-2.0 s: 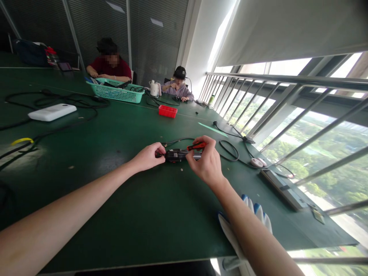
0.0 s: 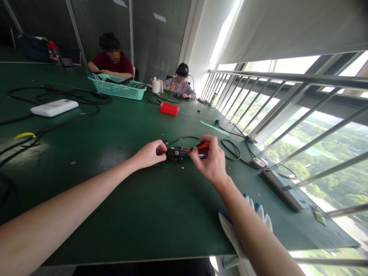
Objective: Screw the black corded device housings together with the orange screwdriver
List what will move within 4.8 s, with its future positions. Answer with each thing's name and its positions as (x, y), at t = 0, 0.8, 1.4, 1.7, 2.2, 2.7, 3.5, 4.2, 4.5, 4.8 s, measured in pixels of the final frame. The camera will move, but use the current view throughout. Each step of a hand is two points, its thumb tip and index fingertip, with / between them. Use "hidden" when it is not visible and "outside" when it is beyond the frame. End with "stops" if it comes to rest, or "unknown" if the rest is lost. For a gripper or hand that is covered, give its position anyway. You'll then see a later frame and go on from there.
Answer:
orange screwdriver: (202, 146) (203, 143) (216, 147) (221, 148) (227, 150) (229, 150) (238, 132) (236, 137) (233, 136) (231, 136)
black corded device: (183, 154) (183, 154) (183, 155) (207, 151) (224, 153) stops
black housing half shell: (182, 152) (182, 151) (182, 153) (205, 147) (221, 150) stops
left hand: (166, 156)/(165, 153) (166, 157)/(165, 153) (169, 156)/(171, 153) (171, 162)/(176, 153) stops
right hand: (194, 150)/(198, 142) (196, 145)/(201, 138) (184, 160)/(181, 145) (202, 154)/(204, 147) (221, 157)/(225, 149) (222, 154)/(225, 144) (233, 132)/(237, 129) (233, 135)/(236, 135) (231, 137)/(232, 133) (230, 136)/(229, 131)

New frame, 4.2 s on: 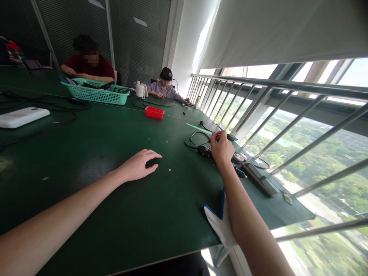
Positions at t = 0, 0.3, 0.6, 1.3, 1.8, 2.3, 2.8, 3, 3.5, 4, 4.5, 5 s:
orange screwdriver: (218, 137) (215, 136) (213, 136) (208, 144) (205, 149) (177, 162) (203, 147) (214, 148) (208, 145) (202, 150) (219, 152) (216, 152)
black housing half shell: (207, 150) (207, 150) (207, 150) (207, 150) (199, 148) (166, 164) (192, 158) (192, 158) (192, 158) (195, 150) (212, 151) (209, 150)
left hand: (159, 166)/(163, 159) (160, 165)/(163, 159) (159, 165)/(163, 159) (159, 165)/(163, 159) (160, 166)/(163, 155) (162, 171)/(160, 154) (168, 178)/(176, 166) (167, 171)/(168, 167) (161, 168)/(159, 157) (161, 165)/(164, 159) stops
right hand: (214, 135)/(217, 135) (213, 137)/(214, 134) (212, 136)/(211, 132) (206, 155)/(211, 149) (195, 153)/(199, 148) (167, 172)/(171, 161) (195, 147)/(201, 150) (210, 149)/(212, 150) (203, 145)/(205, 147) (196, 156)/(198, 153) (213, 156)/(216, 151) (213, 157)/(212, 150)

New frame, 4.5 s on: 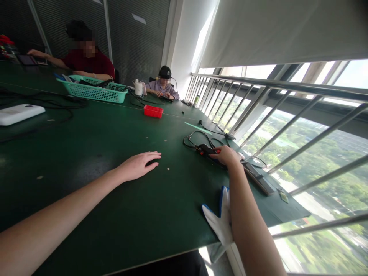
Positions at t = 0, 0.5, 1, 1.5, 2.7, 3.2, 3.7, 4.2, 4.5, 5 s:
orange screwdriver: (217, 152) (214, 151) (177, 156) hidden (163, 168) (170, 159) (168, 158) (164, 165) (162, 169) (172, 161)
black corded device: (210, 153) (209, 153) (167, 151) (169, 154) (170, 155) (160, 155) (158, 158) (169, 156) (169, 156) (162, 155)
black housing half shell: (210, 150) (207, 150) (166, 149) (169, 152) (170, 153) (158, 153) (157, 155) (168, 154) (169, 154) (160, 153)
left hand: (159, 164)/(163, 159) (159, 165)/(164, 159) (155, 152)/(157, 145) (156, 160)/(159, 148) (155, 159)/(159, 149) (159, 160)/(161, 153) (157, 155)/(160, 153) (151, 153)/(153, 153) stops
right hand: (211, 155)/(214, 150) (211, 156)/(210, 150) (173, 155)/(166, 147) (173, 164)/(172, 165) (156, 168)/(154, 166) (163, 157)/(163, 157) (160, 155)/(161, 154) (142, 180)/(140, 181) (157, 169)/(154, 166) (165, 160)/(162, 158)

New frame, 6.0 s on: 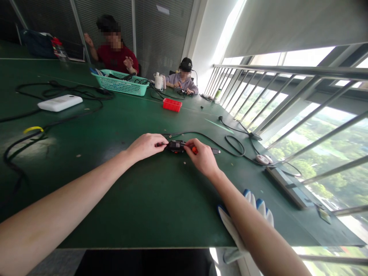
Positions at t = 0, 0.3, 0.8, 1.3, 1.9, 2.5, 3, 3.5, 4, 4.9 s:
orange screwdriver: (194, 150) (194, 151) (196, 148) (192, 145) (196, 139) (194, 141) (192, 144) (215, 136) (210, 138) (208, 138)
black housing half shell: (179, 144) (180, 145) (180, 143) (180, 145) (184, 146) (179, 147) (178, 146) (187, 146) stops
left hand: (166, 145)/(169, 145) (166, 148)/(168, 149) (166, 147)/(167, 146) (168, 149)/(168, 149) (171, 152)/(170, 146) stops
right hand: (187, 147)/(186, 146) (186, 148)/(187, 147) (188, 145)/(188, 144) (185, 143)/(185, 143) (195, 143)/(191, 137) (185, 143)/(191, 137) (184, 144)/(187, 139) (208, 134)/(212, 134) (203, 136)/(208, 135) (201, 138)/(206, 134)

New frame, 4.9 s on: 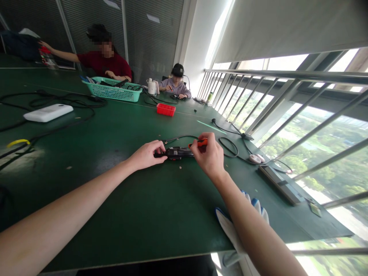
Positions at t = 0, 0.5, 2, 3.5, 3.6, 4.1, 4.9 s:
orange screwdriver: (202, 143) (205, 143) (186, 149) (188, 147) (188, 148) (191, 148) (196, 144)
black housing half shell: (181, 151) (181, 150) (172, 151) (175, 151) (174, 150) (177, 151) (181, 150)
right hand: (195, 142)/(200, 139) (198, 142)/(202, 139) (179, 152)/(181, 145) (181, 149)/(185, 146) (180, 150)/(185, 144) (185, 150)/(187, 146) (190, 147)/(193, 139)

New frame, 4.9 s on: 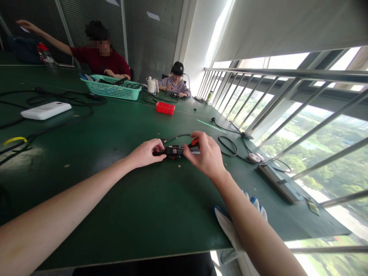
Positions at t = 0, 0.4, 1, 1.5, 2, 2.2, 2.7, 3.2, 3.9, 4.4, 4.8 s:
orange screwdriver: (194, 143) (199, 143) (189, 148) (188, 148) (199, 146) (196, 146) (200, 141) (196, 143) (185, 147) (183, 149) (185, 150)
black housing half shell: (179, 149) (179, 150) (174, 151) (174, 149) (179, 150) (179, 150) (180, 149) (179, 149) (172, 150) stops
right hand: (188, 146)/(191, 138) (193, 140)/(198, 137) (181, 147)/(185, 144) (180, 149)/(181, 144) (194, 143)/(197, 145) (190, 143)/(192, 143) (193, 140)/(198, 137) (189, 144)/(194, 139) (179, 149)/(182, 145) stops

